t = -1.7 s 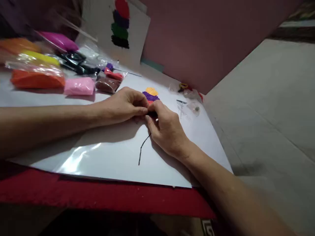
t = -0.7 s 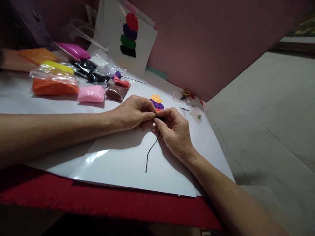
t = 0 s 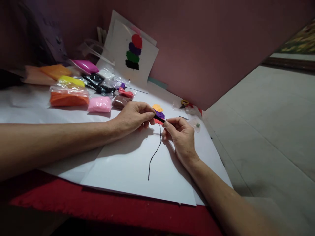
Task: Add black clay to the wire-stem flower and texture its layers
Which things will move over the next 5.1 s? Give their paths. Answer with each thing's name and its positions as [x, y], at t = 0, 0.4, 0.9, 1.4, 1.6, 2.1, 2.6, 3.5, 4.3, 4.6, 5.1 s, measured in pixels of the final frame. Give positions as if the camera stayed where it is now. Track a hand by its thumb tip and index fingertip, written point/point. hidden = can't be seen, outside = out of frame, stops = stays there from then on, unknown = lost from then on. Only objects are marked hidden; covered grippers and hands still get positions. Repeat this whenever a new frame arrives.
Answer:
black clay piece: [159, 119] [160, 126] [162, 124] [162, 119] [161, 121] [159, 123] [160, 125] [158, 124] [156, 120] [158, 123] [155, 119]
left hand: [153, 115]/[157, 117] [159, 123]/[161, 126] [157, 123]/[160, 124] [154, 116]/[154, 119] [158, 118]/[160, 118] [160, 123]/[158, 126] [159, 125]/[160, 126] [156, 123]/[159, 127] [163, 115]/[160, 122] [162, 122]/[158, 127] [163, 122]/[159, 122]
right hand: [164, 122]/[168, 123] [161, 123]/[160, 122] [159, 125]/[161, 123] [167, 120]/[169, 121] [165, 120]/[166, 121] [159, 124]/[160, 125] [162, 123]/[162, 126] [163, 125]/[158, 128] [170, 120]/[163, 122] [165, 124]/[157, 123] [162, 124]/[165, 131]

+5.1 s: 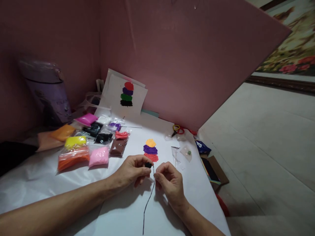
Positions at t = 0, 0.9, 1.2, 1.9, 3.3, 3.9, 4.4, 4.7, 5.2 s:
black clay piece: [148, 166] [151, 170] [152, 171] [149, 169] [150, 172] [153, 173] [154, 174] [154, 174] [162, 163]
left hand: [155, 171]/[152, 166] [153, 174]/[156, 170] [152, 171]/[154, 169] [152, 171]/[152, 168] [154, 177]/[151, 173] [156, 169]/[150, 180] [156, 169]/[148, 181] [157, 169]/[149, 179] [155, 171]/[153, 176]
right hand: [155, 171]/[158, 175] [156, 174]/[153, 169] [157, 173]/[154, 171] [162, 162]/[161, 166] [160, 171]/[156, 174] [156, 175]/[151, 167] [152, 176]/[151, 172] [154, 175]/[152, 171] [162, 165]/[161, 163]

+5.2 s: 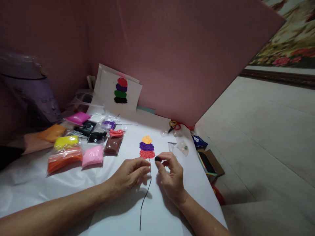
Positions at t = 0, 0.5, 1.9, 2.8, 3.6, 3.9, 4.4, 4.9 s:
black clay piece: [158, 159] [152, 161] stops
clear plastic sculpting tool: [172, 149] [172, 149] [172, 149] [172, 149] [172, 149] [175, 154] [182, 152] [156, 157]
left hand: [150, 167]/[149, 172] [150, 197]/[145, 198] [150, 197]/[145, 199] [151, 196]/[144, 199] [146, 190]/[142, 199] [145, 189]/[142, 198] [147, 184]/[146, 192] [149, 174]/[152, 175]
right hand: [158, 161]/[157, 160] [155, 162]/[150, 160] [155, 164]/[147, 164] [154, 165]/[148, 168] [186, 140]/[184, 144] [180, 161]/[181, 163] [187, 156]/[186, 159] [169, 157]/[170, 162]

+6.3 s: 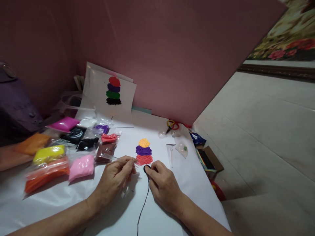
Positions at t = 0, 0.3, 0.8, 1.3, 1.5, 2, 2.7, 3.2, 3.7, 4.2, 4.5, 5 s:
clear plastic sculpting tool: [121, 161] [121, 160] [121, 160] [121, 160] [126, 162] [129, 157] [133, 152] [136, 152] [134, 151] [135, 156] [136, 157] [137, 160]
left hand: [136, 160]/[136, 169] [137, 159]/[137, 168] [138, 159]/[137, 170] [136, 160]/[138, 161] [141, 162]/[141, 170] [142, 161]/[142, 159] [147, 159]/[141, 160] [148, 159]/[144, 160] [146, 157]/[144, 157] [146, 163]/[143, 165] [148, 164]/[143, 166] [144, 166]/[142, 167]
right hand: [153, 175]/[143, 170] [156, 172]/[145, 172] [153, 172]/[145, 172] [152, 173]/[143, 171] [154, 171]/[145, 169] [159, 168]/[149, 168] [158, 168]/[148, 169] stops

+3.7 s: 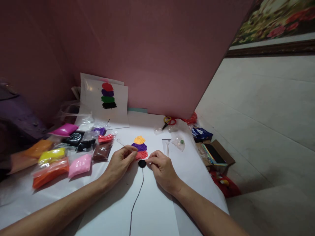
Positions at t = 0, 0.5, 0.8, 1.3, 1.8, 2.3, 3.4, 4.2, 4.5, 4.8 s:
clear plastic sculpting tool: [127, 148] [129, 152] [130, 153] [131, 156] [130, 158] [126, 157] [129, 157] [129, 159] [127, 159] [124, 156]
left hand: [138, 152]/[138, 153] [139, 158]/[136, 160] [140, 159]/[137, 161] [138, 161]/[136, 163] [135, 162]/[134, 163] [131, 160]/[132, 163] [140, 159]/[138, 162] [131, 161]/[131, 166] [131, 161]/[131, 165] [135, 158]/[132, 163]

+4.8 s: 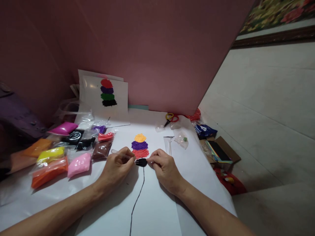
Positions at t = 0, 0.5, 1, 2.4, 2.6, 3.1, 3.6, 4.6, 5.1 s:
clear plastic sculpting tool: [124, 155] [129, 156] [129, 158] [118, 153] [122, 154] [126, 156] [126, 157] [127, 155] [124, 155]
left hand: [135, 157]/[133, 162] [139, 159]/[136, 162] [137, 159]/[134, 166] [128, 156]/[126, 161] [133, 157]/[130, 163] [133, 159]/[133, 163] [130, 160]/[130, 164] [132, 159]/[132, 163] [129, 158]/[129, 163]

